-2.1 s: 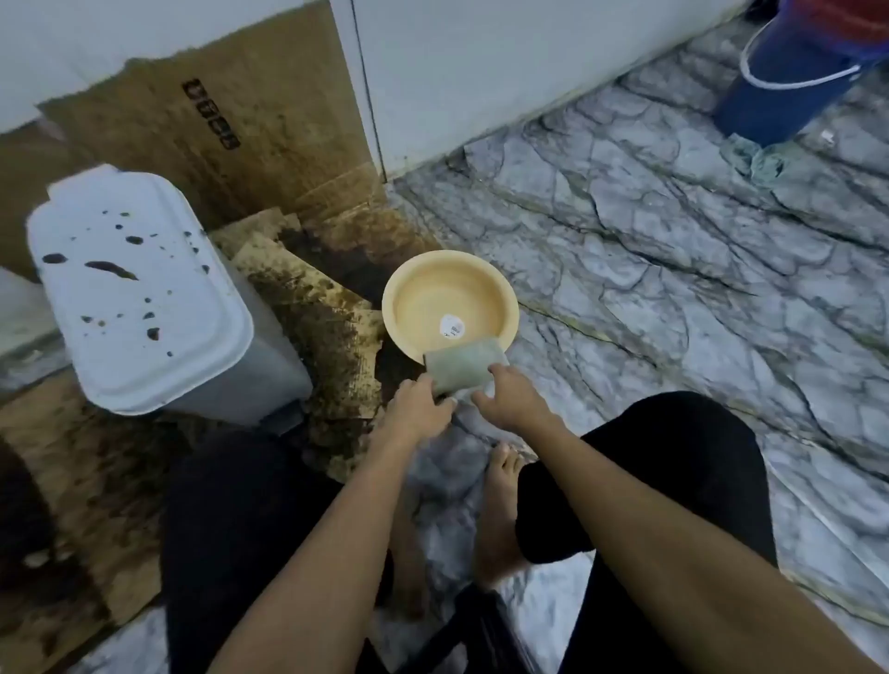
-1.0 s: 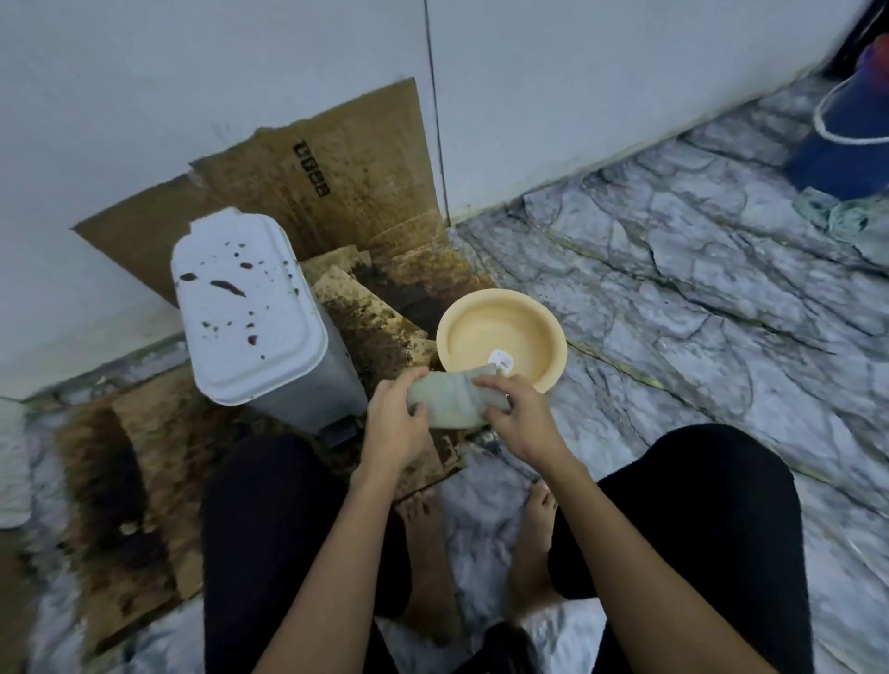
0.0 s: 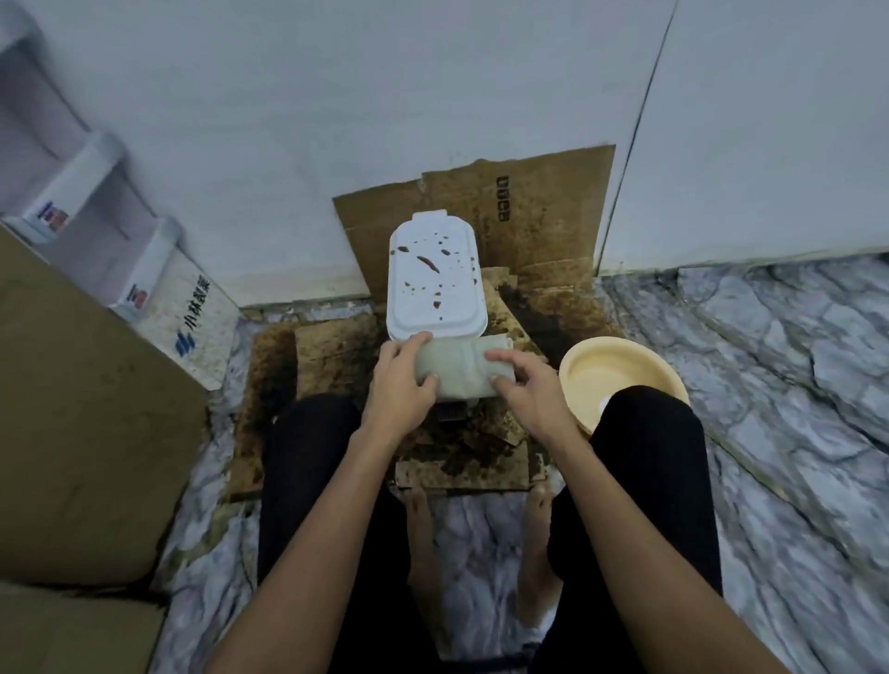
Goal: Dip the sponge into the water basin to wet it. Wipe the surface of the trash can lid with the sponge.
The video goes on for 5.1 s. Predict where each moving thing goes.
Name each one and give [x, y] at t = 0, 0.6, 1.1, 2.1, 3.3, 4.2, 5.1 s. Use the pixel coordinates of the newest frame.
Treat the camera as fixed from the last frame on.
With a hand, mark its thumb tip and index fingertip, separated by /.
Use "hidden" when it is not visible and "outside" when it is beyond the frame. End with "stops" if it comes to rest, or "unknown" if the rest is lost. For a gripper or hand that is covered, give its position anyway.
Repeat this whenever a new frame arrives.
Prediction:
gray-green sponge cloth: [463, 367] [436, 316] [417, 298] [432, 232] [456, 245] [482, 315] [477, 238]
left hand: [434, 371]/[425, 330] [411, 320]/[401, 287] [428, 316]/[383, 277] [440, 304]/[395, 274] [435, 298]/[395, 274] [454, 287]/[443, 265] [458, 291]/[447, 270]
right hand: [495, 379]/[488, 355] [472, 315]/[459, 303] [426, 304]/[412, 290] [424, 236]/[419, 219] [451, 256]/[461, 239] [485, 301]/[493, 291] [472, 230]/[476, 224]

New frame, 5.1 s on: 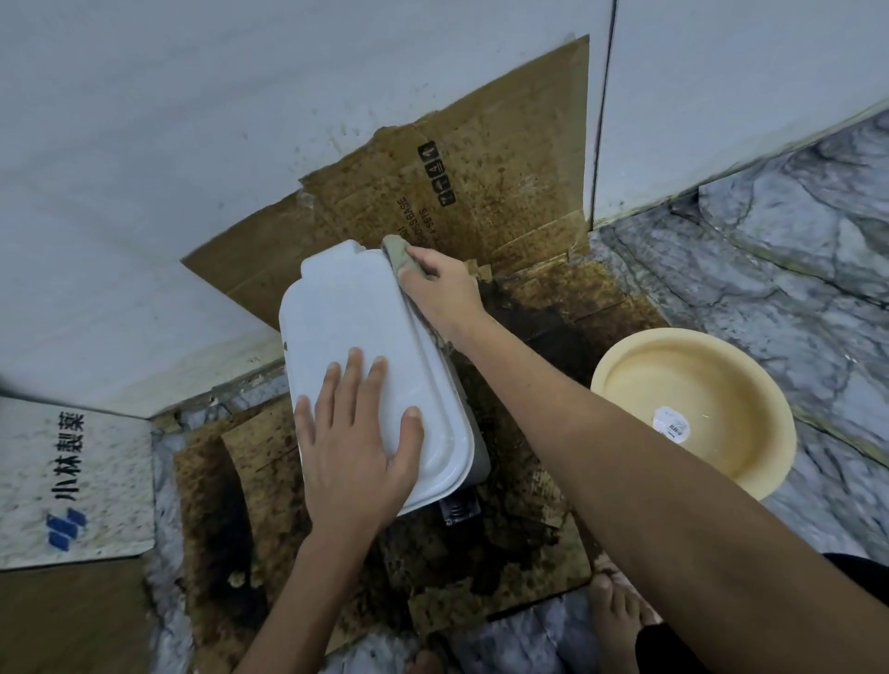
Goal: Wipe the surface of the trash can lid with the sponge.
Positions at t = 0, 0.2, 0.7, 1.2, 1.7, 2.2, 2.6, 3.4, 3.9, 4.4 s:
gray-green sponge cloth: [413, 278] [416, 292] [471, 454] [408, 273] [443, 372] [436, 432] [367, 401] [347, 438] [306, 451] [319, 512]
left hand: [407, 408]/[379, 362] [410, 409]/[378, 362] [411, 413]/[377, 364] [408, 412]/[377, 363] [410, 412]/[376, 363] [366, 419]/[365, 368] [316, 431]/[314, 403] [364, 432]/[338, 386] [301, 456]/[288, 410] [300, 515]/[292, 468]
right hand: [400, 272]/[405, 252] [412, 300]/[416, 276] [467, 469]/[467, 431] [410, 280]/[406, 261] [448, 386]/[442, 357] [447, 465]/[434, 427] [349, 433]/[341, 399] [413, 417]/[402, 392] [397, 388]/[416, 334] [397, 390]/[417, 337]

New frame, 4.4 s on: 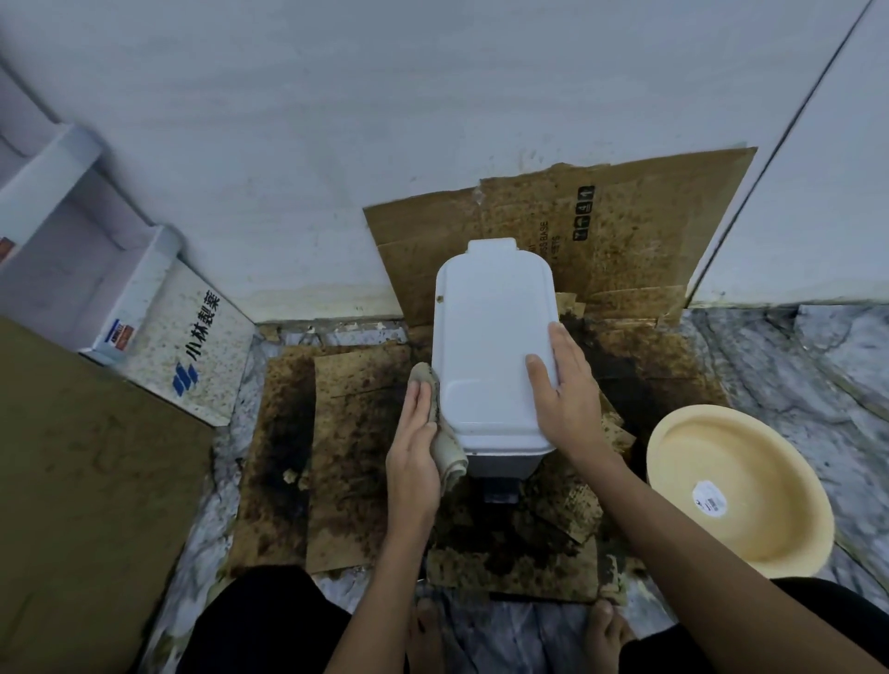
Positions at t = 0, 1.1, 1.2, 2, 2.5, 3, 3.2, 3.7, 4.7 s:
gray-green sponge cloth: [438, 424] [435, 404] [434, 391] [440, 290] [429, 350] [444, 433] [456, 448] [469, 455] [449, 437]
left hand: [426, 419]/[427, 384] [435, 406]/[432, 372] [435, 392]/[434, 358] [437, 294]/[440, 267] [429, 366]/[435, 333] [449, 426]/[434, 387] [470, 446]/[426, 399] [493, 458]/[436, 420] [468, 437]/[423, 407]

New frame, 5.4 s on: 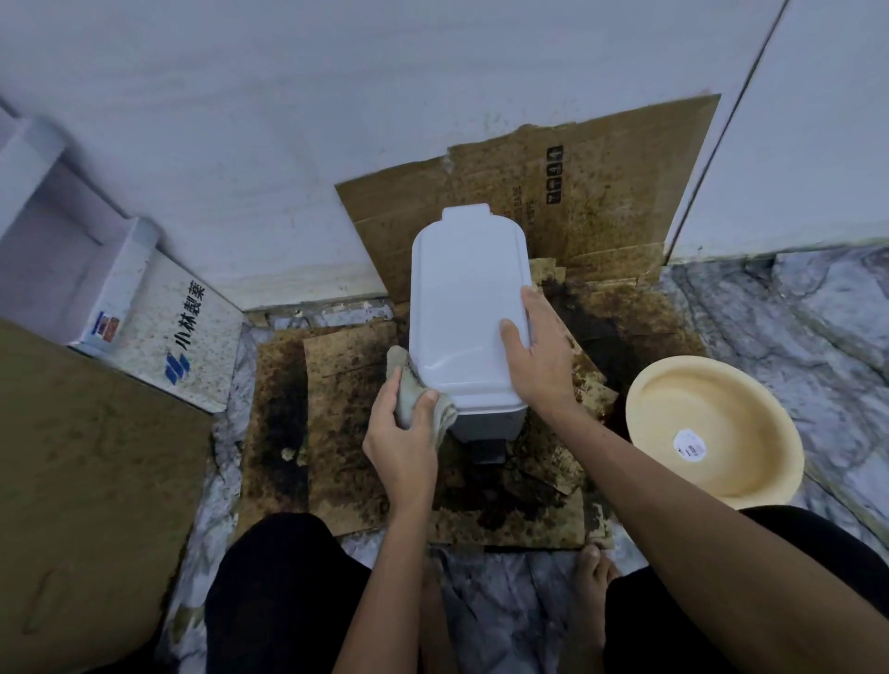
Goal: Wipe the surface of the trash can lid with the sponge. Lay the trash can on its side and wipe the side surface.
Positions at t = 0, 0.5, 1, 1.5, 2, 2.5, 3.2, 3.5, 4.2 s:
gray-green sponge cloth: [417, 396] [461, 304] [474, 302] [491, 325] [503, 311] [487, 322] [397, 316] [420, 291] [399, 299]
gray trash can with white lid: [469, 320] [469, 320] [469, 320] [469, 320] [469, 320] [454, 325] [413, 342] stops
left hand: [430, 389]/[399, 367] [478, 323]/[460, 284] [464, 318]/[453, 283] [465, 335]/[455, 306] [470, 275]/[471, 252] [456, 269]/[437, 268] [370, 293]/[358, 269] stops
right hand: [510, 320]/[529, 290] [507, 319]/[523, 292] [491, 331]/[506, 327] [513, 339]/[529, 322] [495, 332]/[531, 296] [475, 313]/[494, 291] [389, 332]/[398, 298] [411, 295]/[427, 272] [392, 310]/[405, 278]

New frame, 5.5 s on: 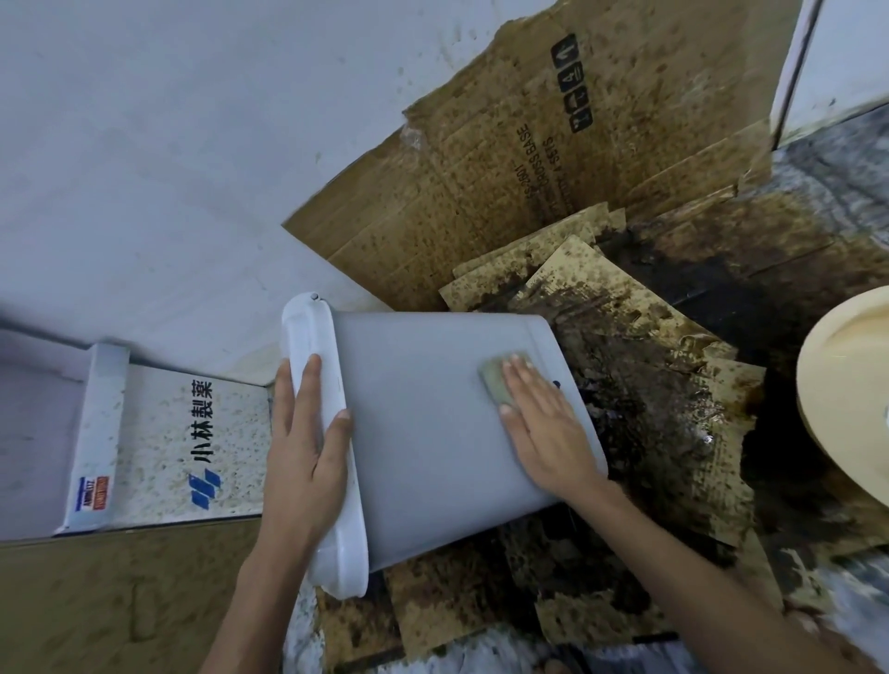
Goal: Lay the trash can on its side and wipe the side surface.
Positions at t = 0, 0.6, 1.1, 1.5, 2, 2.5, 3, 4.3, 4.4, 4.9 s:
gray-green sponge cloth: [507, 389] [518, 438] [396, 397] [469, 412] [560, 451] [494, 475] [359, 364] [385, 449] [399, 487] [447, 384]
left hand: [344, 411]/[317, 354] [335, 399]/[313, 345] [330, 400]/[298, 357] [326, 406]/[294, 364] [338, 399]/[301, 355] [338, 396]/[309, 351] [326, 399]/[307, 353] [318, 394]/[308, 352] [318, 390]/[306, 349] [359, 397]/[302, 353]
right hand: [508, 406]/[509, 363] [520, 456]/[519, 413] [388, 417]/[390, 367] [466, 426]/[472, 379] [564, 451]/[570, 412] [505, 499]/[497, 454] [369, 370]/[355, 331] [407, 469]/[378, 427] [413, 510]/[389, 462] [442, 402]/[451, 351]

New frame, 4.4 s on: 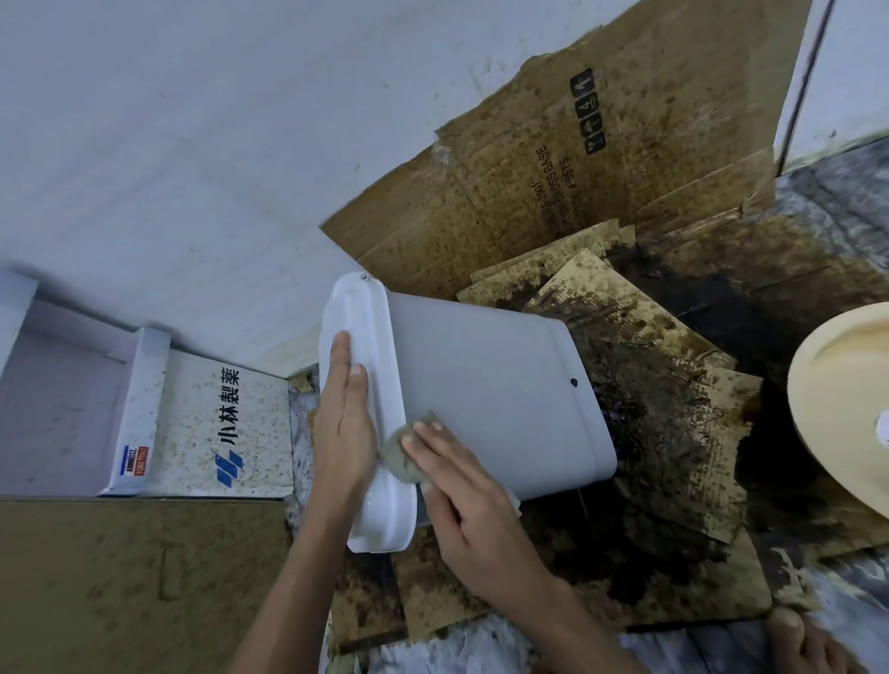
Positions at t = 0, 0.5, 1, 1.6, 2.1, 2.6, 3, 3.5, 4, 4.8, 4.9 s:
gray-green sponge cloth: [420, 454] [463, 374] [452, 354] [505, 384] [567, 469] [571, 479] [530, 460] [504, 434] [511, 417] [494, 416] [477, 389]
gray trash can with white lid: [457, 406] [457, 411] [465, 430] [479, 494] [517, 536] [534, 477] [554, 456] [565, 455] [556, 448] [553, 448] [544, 444]
left hand: [352, 368]/[342, 333] [387, 376]/[338, 337] [400, 424]/[337, 365] [360, 383]/[326, 380] [432, 425]/[378, 352] [446, 454]/[387, 326] [461, 473]/[421, 353] [455, 438]/[424, 353] [419, 410]/[402, 352] [431, 417]/[410, 359] [420, 423]/[404, 367]
right hand: [431, 475]/[412, 432] [458, 389]/[467, 344] [453, 365]/[453, 325] [512, 394]/[498, 368] [577, 488]/[556, 437] [577, 504]/[563, 440] [534, 481]/[519, 428] [481, 432]/[464, 384] [491, 451]/[486, 371] [482, 435]/[482, 372] [466, 398]/[464, 340]

